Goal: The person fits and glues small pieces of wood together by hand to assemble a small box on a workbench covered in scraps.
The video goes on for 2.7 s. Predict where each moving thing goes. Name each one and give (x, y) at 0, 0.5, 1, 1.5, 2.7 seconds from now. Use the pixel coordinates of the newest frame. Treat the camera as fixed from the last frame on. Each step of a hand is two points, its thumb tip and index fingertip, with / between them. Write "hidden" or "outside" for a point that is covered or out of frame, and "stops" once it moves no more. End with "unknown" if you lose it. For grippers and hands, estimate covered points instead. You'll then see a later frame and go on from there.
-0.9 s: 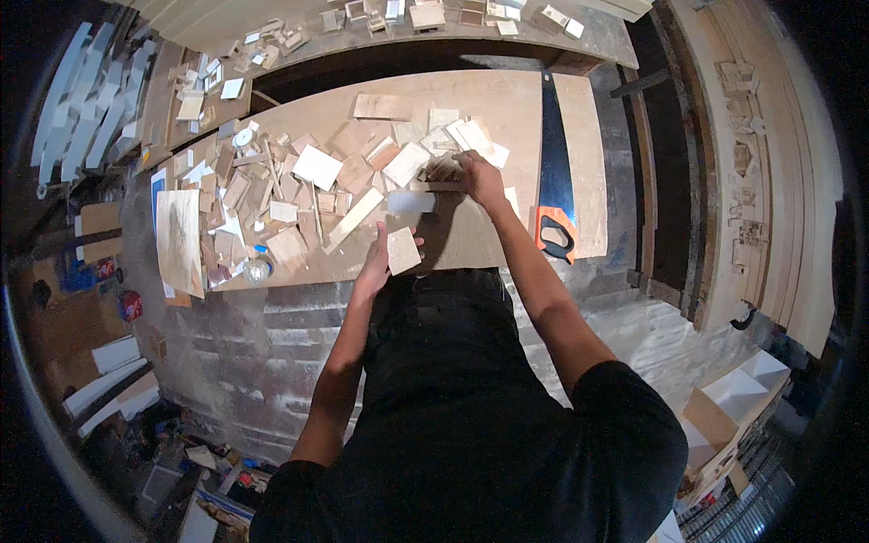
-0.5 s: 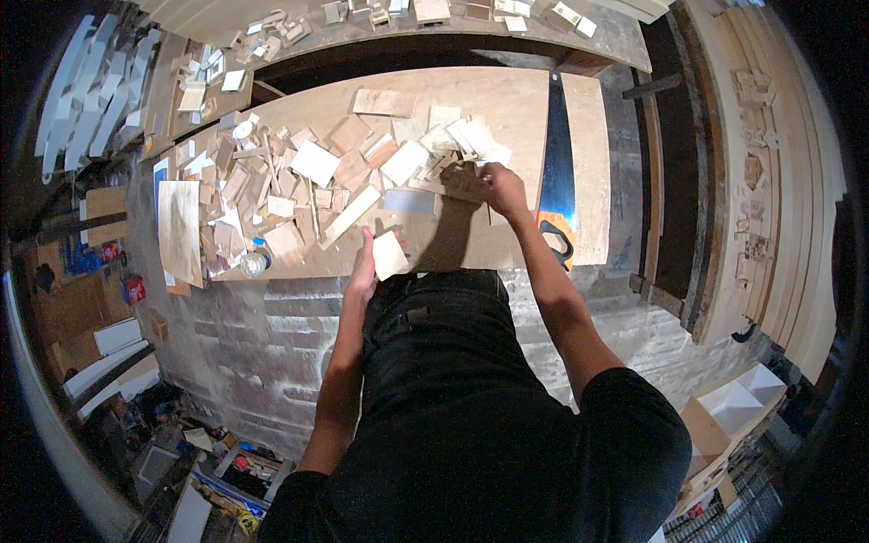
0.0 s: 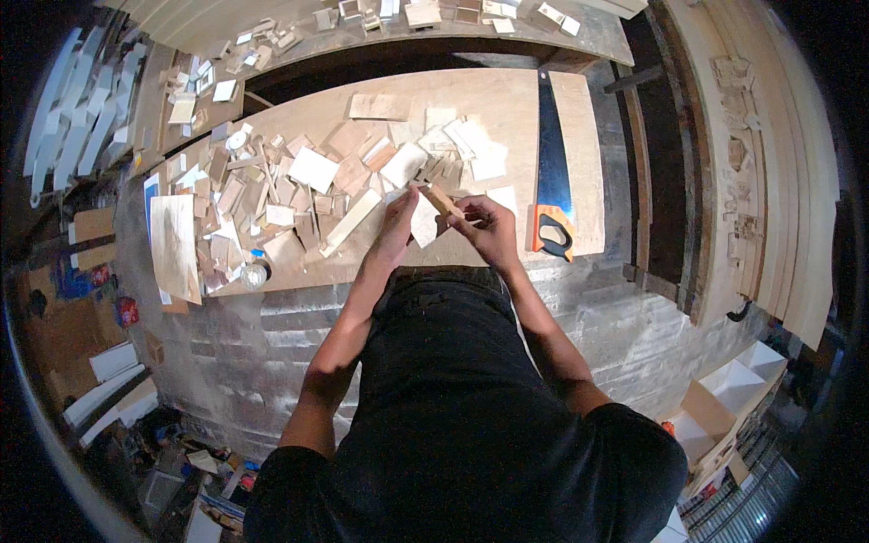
left hand: (415, 188)/(435, 190) (430, 194)/(440, 183) (430, 197)/(437, 190) (429, 201)/(438, 198) (438, 218)/(439, 209)
right hand: (453, 219)/(457, 207) (455, 221)/(451, 210) (437, 232)/(446, 211) (456, 223)/(451, 214) (441, 247)/(445, 216)

